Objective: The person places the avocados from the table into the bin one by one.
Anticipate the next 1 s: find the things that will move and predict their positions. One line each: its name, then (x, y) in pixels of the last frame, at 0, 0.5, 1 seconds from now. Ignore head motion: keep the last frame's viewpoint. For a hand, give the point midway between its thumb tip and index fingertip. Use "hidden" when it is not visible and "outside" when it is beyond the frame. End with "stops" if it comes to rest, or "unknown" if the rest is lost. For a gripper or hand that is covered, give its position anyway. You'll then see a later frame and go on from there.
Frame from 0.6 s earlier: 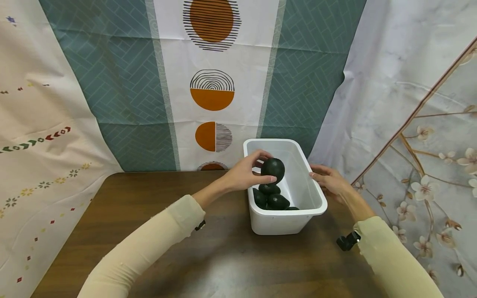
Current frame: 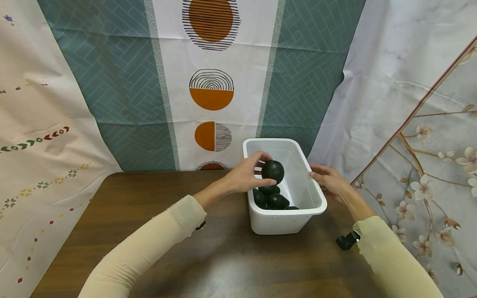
dark green avocado: (273, 172) (279, 202) (279, 202)
left hand: (271, 172) (269, 172) (252, 171)

